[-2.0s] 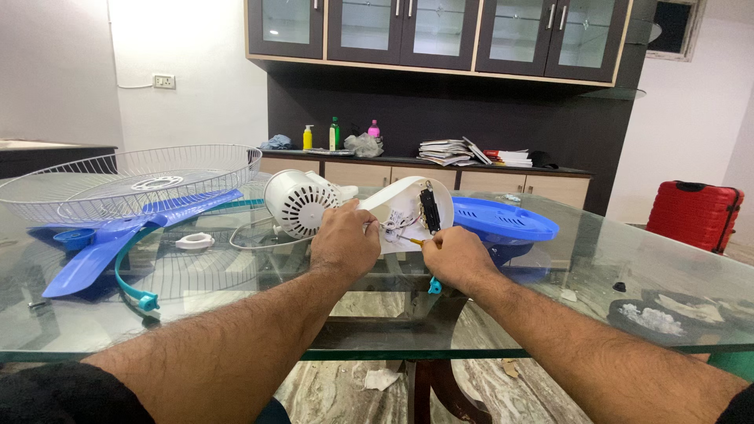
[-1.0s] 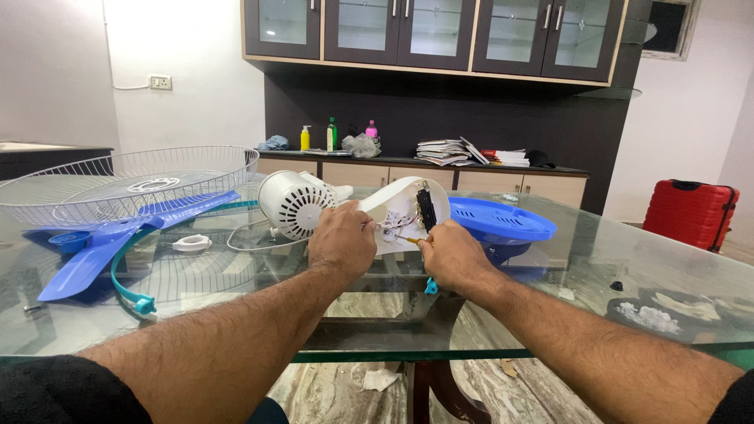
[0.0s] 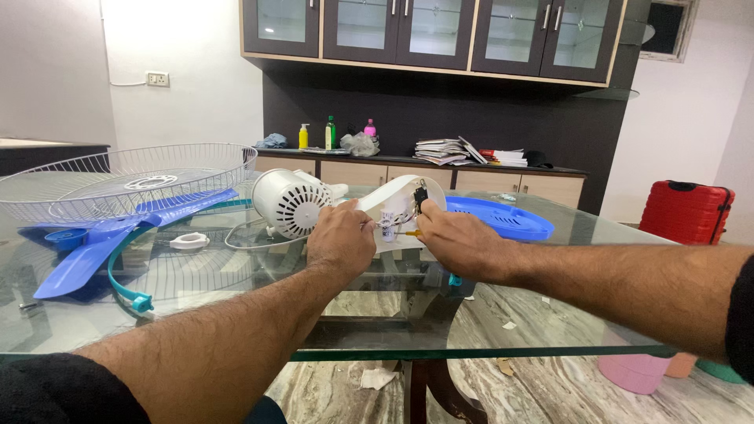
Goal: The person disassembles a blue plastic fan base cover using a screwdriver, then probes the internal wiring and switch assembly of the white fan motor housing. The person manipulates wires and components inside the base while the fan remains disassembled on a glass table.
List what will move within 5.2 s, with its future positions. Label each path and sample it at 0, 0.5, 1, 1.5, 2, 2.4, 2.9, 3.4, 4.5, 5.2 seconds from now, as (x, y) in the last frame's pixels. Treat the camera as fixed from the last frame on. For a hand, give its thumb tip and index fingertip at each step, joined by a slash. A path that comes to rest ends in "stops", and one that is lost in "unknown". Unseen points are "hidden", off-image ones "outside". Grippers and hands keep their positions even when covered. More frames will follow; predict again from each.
right hand: (420, 239)/(432, 233) (418, 235)/(434, 247) (412, 232)/(425, 253) (427, 238)/(437, 250) (418, 240)/(436, 260) (412, 246)/(425, 254) (415, 242)/(423, 252) (411, 244)/(424, 253) (419, 233)/(434, 249) (409, 241)/(413, 259)

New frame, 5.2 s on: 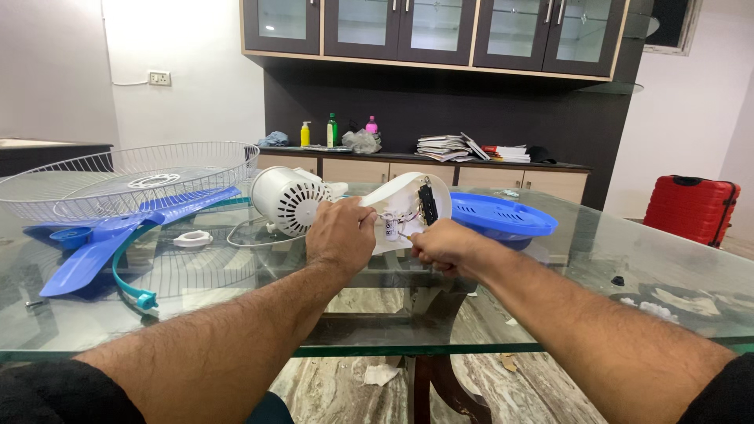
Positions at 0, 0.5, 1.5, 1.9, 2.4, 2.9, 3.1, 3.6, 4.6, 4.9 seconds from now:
right hand: (410, 239)/(414, 257) (415, 244)/(424, 246) (414, 239)/(422, 246) (415, 246)/(425, 250) (418, 238)/(417, 250) (417, 248)/(423, 252) (417, 248)/(423, 251) (421, 239)/(426, 260) stops

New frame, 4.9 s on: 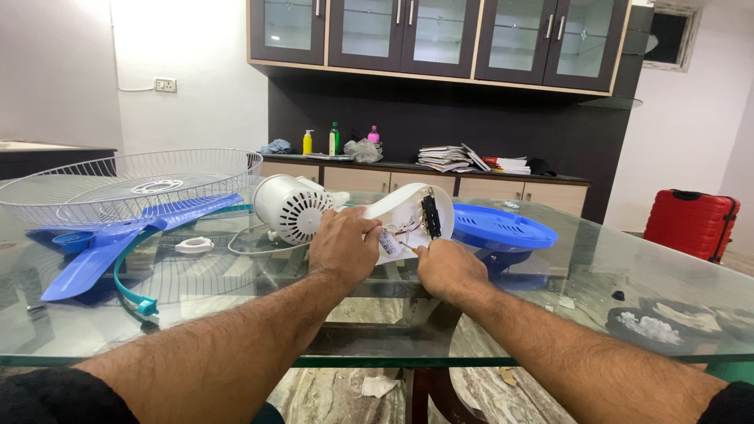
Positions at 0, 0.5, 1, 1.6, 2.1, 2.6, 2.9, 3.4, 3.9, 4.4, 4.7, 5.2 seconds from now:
right hand: (419, 250)/(431, 266) (421, 248)/(433, 265) (423, 249)/(434, 262) (418, 252)/(431, 249) (424, 240)/(439, 251) (418, 246)/(435, 257) (416, 251)/(433, 254) (424, 243)/(437, 255) (418, 249)/(435, 258) (416, 252)/(430, 247) (422, 249)/(439, 260) (419, 249)/(434, 260)

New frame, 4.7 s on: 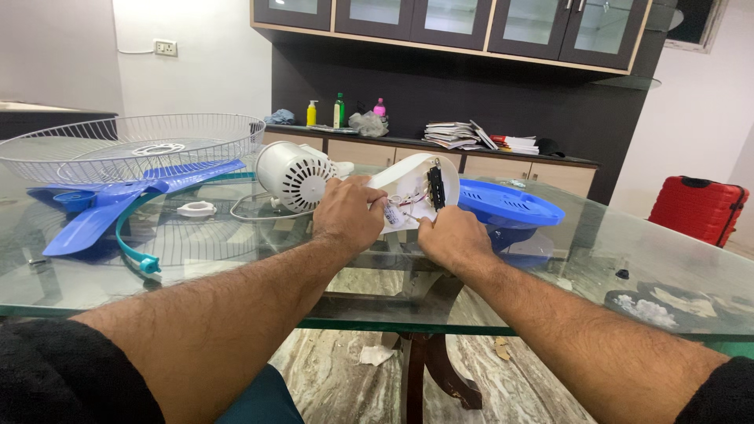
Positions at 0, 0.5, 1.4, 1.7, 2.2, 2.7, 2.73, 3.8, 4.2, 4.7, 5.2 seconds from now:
right hand: (424, 225)/(441, 237) (422, 225)/(436, 237) (428, 222)/(440, 233) (420, 229)/(431, 232) (426, 223)/(437, 236) (421, 232)/(431, 226) (422, 230)/(431, 226) (421, 229)/(432, 229) (426, 230)/(435, 230) (425, 224)/(431, 233) (424, 230)/(431, 225)

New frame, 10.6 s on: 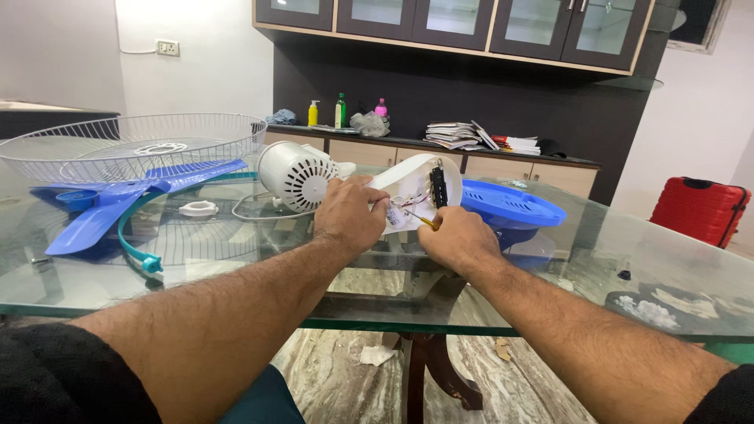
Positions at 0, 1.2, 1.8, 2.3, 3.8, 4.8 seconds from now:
yellow-handled screwdriver: (428, 223) (420, 206) stops
right hand: (426, 233)/(434, 232) (413, 213)/(423, 220) (413, 216)/(424, 220) stops

